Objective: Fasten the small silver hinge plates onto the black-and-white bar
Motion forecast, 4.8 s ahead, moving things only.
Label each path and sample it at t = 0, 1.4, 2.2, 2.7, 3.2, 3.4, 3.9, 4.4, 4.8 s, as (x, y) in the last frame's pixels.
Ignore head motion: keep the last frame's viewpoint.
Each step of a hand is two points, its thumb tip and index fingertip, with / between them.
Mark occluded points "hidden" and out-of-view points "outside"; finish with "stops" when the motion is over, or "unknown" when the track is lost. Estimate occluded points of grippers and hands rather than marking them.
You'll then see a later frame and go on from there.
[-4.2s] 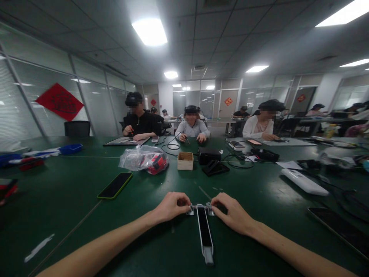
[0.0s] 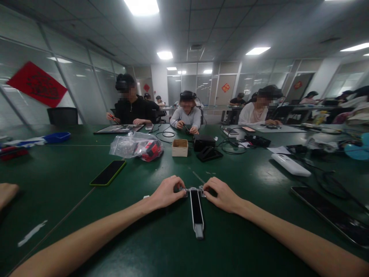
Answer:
black-and-white bar: (197, 212) (208, 212) (267, 169) (268, 171) hidden hidden hidden hidden hidden
small silver hinge plate: (185, 193) (189, 193) (253, 159) (251, 159) stops
left hand: (186, 192)/(184, 190) (179, 180)/(179, 183) (184, 188)/(186, 182) stops
right hand: (205, 192)/(203, 192) (197, 200)/(195, 187) (259, 161)/(264, 159) (260, 161)/(256, 155) unknown

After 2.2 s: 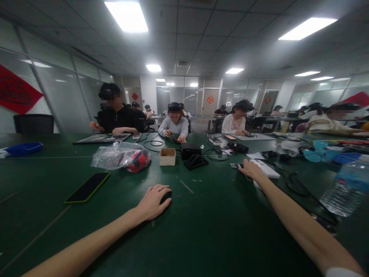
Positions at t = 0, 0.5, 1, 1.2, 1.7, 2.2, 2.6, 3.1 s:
right hand: (240, 167)/(244, 165) (241, 167)/(237, 162) unknown

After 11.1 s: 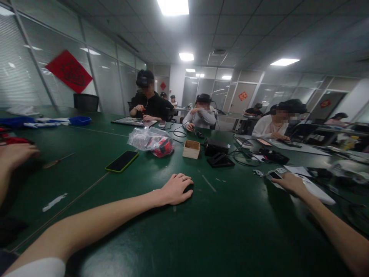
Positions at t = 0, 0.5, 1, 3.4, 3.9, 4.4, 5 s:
black-and-white bar: (279, 181) (280, 181) (278, 179) hidden (288, 187) stops
small silver hinge plate: (281, 171) (282, 170) (280, 168) (269, 177) stops

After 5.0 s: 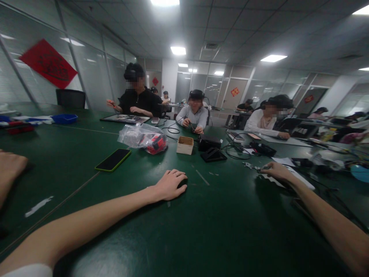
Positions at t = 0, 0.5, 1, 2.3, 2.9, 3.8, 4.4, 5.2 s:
black-and-white bar: (273, 178) (273, 178) hidden (198, 202) stops

